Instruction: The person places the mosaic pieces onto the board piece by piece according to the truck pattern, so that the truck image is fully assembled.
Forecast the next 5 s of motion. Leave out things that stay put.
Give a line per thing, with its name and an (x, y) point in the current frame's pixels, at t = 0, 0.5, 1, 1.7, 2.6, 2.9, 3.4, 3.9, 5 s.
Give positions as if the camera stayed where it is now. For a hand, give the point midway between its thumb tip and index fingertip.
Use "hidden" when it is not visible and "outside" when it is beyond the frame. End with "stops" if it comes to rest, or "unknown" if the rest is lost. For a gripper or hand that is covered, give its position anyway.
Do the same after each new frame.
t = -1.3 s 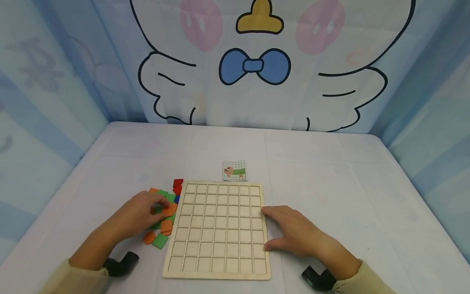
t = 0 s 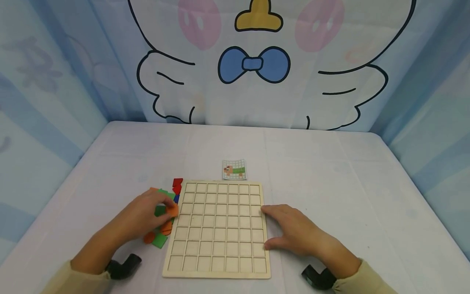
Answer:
orange square tile: (173, 212) (179, 221) (180, 231) stops
left hand: (178, 212) (183, 223) (183, 231) (183, 234) (186, 234) (184, 228) (177, 221) (169, 225) (169, 223)

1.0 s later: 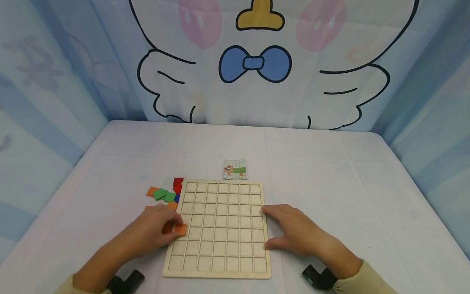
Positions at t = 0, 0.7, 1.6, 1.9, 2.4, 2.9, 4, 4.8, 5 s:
orange square tile: (167, 225) (167, 225) (167, 225) (167, 225) (167, 225) (167, 225) (166, 222) (180, 223) (183, 226)
left hand: (183, 231) (184, 234) (187, 234) (184, 228) (177, 220) (169, 225) (170, 223) (182, 225) (185, 226)

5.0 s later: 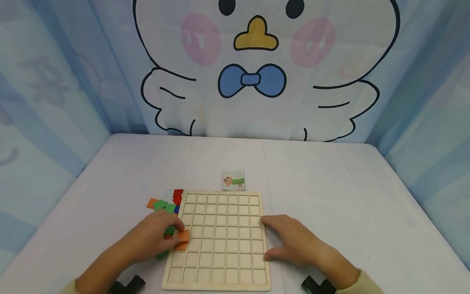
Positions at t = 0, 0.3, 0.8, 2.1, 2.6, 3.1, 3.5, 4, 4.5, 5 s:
orange square tile: (184, 236) (188, 240) (192, 242) stops
left hand: (185, 236) (190, 238) (192, 242) (195, 244) (195, 244) (195, 242) (188, 229) (176, 223) stops

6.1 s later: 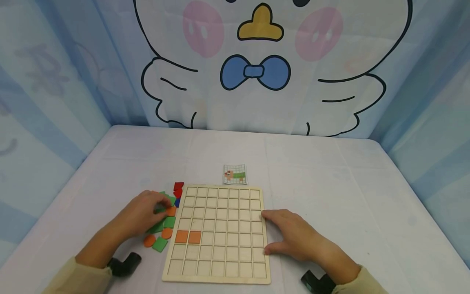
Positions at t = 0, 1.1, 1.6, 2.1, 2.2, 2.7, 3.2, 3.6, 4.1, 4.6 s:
orange square tile: (171, 211) (171, 211) (172, 211) (171, 212) (172, 212) (171, 212) (172, 211) (179, 212) (188, 219) (196, 227)
left hand: (173, 212) (174, 212) (174, 211) (174, 211) (174, 211) (174, 213) (174, 212) (181, 212) (191, 220) (196, 226)

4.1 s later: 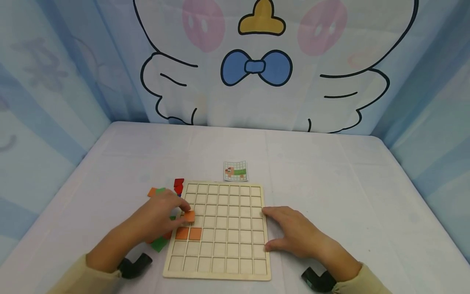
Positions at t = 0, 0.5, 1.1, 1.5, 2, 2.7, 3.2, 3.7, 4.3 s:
orange square tile: (189, 216) (197, 224) (205, 232) (206, 234) stops
left hand: (191, 217) (197, 223) (206, 229) (207, 231) (207, 232) (209, 234) (209, 235) (212, 238) (207, 230)

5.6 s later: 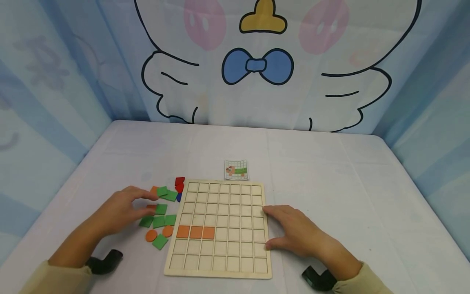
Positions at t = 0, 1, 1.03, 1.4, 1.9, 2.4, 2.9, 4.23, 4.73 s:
orange square tile: (151, 209) (151, 209) (151, 209) (150, 209) (151, 208) (150, 205) (151, 203) (198, 215) (205, 220)
left hand: (161, 206) (158, 210) (157, 210) (156, 209) (154, 208) (151, 206) (154, 204) (198, 215) (205, 217)

